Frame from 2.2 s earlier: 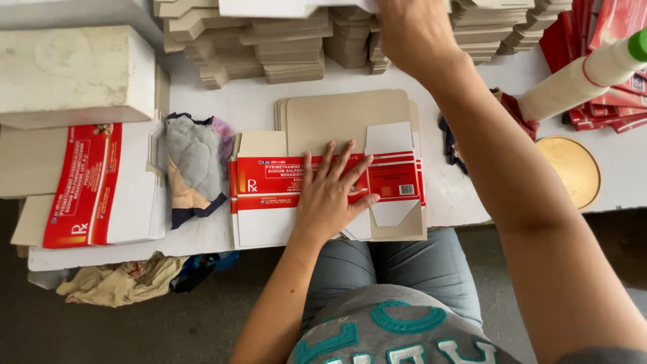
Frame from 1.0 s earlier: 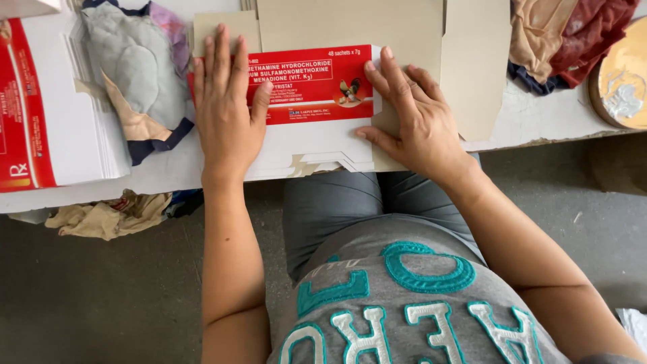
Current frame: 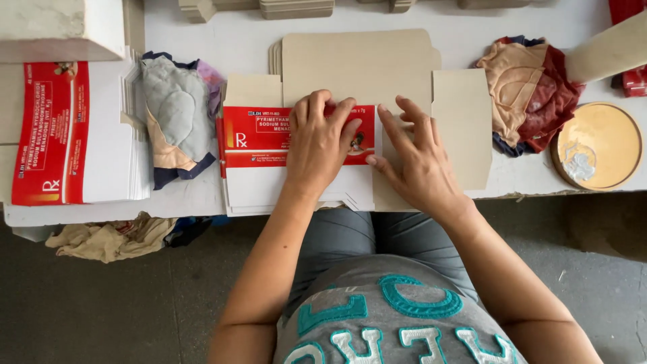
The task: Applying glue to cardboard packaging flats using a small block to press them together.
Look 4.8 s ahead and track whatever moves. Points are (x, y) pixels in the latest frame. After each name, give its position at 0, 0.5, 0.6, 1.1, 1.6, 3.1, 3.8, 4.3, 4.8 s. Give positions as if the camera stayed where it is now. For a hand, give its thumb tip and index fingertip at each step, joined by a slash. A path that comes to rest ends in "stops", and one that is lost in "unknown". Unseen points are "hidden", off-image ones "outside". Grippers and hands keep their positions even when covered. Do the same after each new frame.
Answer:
right hand: (369, 161)/(382, 110) (363, 159)/(379, 109) (362, 167)/(378, 117) (403, 203)/(418, 157) (552, 180)/(595, 159) (374, 160)/(385, 116) (373, 205)/(381, 161) (435, 178)/(454, 143) (397, 150)/(414, 100)

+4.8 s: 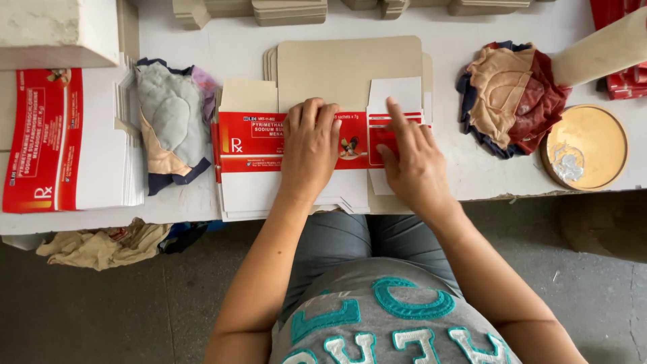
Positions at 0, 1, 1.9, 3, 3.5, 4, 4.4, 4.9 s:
red and white carton flat: (334, 136) (334, 136) (355, 137) (338, 132) (332, 145) (332, 145) hidden hidden
grey patchwork cloth pad: (172, 123) (172, 123) (305, 124) (186, 127) stops
left hand: (340, 123)/(335, 110) (336, 117)/(332, 103) (357, 140)/(367, 112) (295, 118)/(297, 88) (378, 166)/(370, 114) (380, 168)/(369, 122) (324, 145)/(311, 110) (258, 119)/(250, 97)
right hand: (383, 150)/(398, 101) (352, 177)/(385, 105) (379, 153)/(391, 105) (356, 170)/(392, 101) (371, 154)/(391, 79) unknown

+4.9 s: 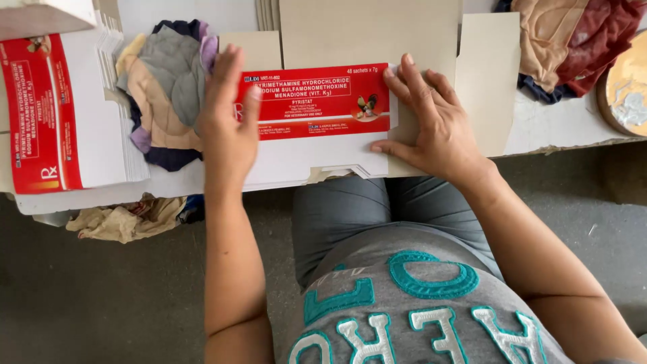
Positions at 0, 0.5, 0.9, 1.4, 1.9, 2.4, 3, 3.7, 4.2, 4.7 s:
left hand: (250, 87)/(238, 61) (280, 105)/(258, 62) (373, 73)/(368, 55) (375, 71)/(364, 64) (381, 73)/(368, 67) (380, 75)/(367, 67) (380, 76)/(367, 70) (374, 74)/(366, 72) (373, 73)/(364, 71) (383, 72)/(367, 69)
right hand: (372, 154)/(408, 61) (371, 160)/(396, 67) (421, 144)/(464, 72) (583, 127)/(622, 107) (429, 109)/(427, 72) (410, 104)/(389, 72) (418, 158)/(392, 133) (508, 118)/(535, 73) (403, 107)/(413, 54) (372, 160)/(410, 56)

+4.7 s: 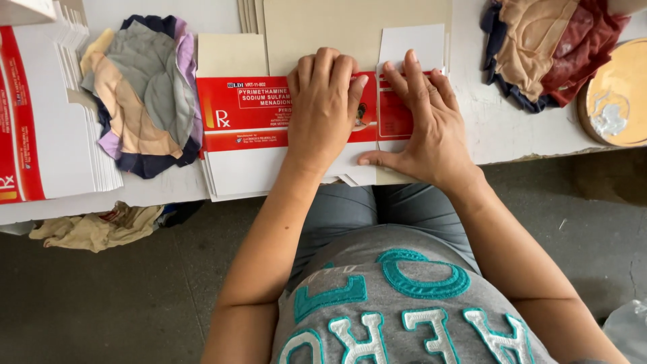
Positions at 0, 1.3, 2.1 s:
grey patchwork cloth pad: (144, 95) (346, 103) (238, 95)
left hand: (370, 77)/(354, 74) (372, 120)/(378, 73) (244, 142)/(256, 88)
right hand: (358, 168)/(398, 63) (400, 131)/(416, 70) (372, 150)/(412, 61)

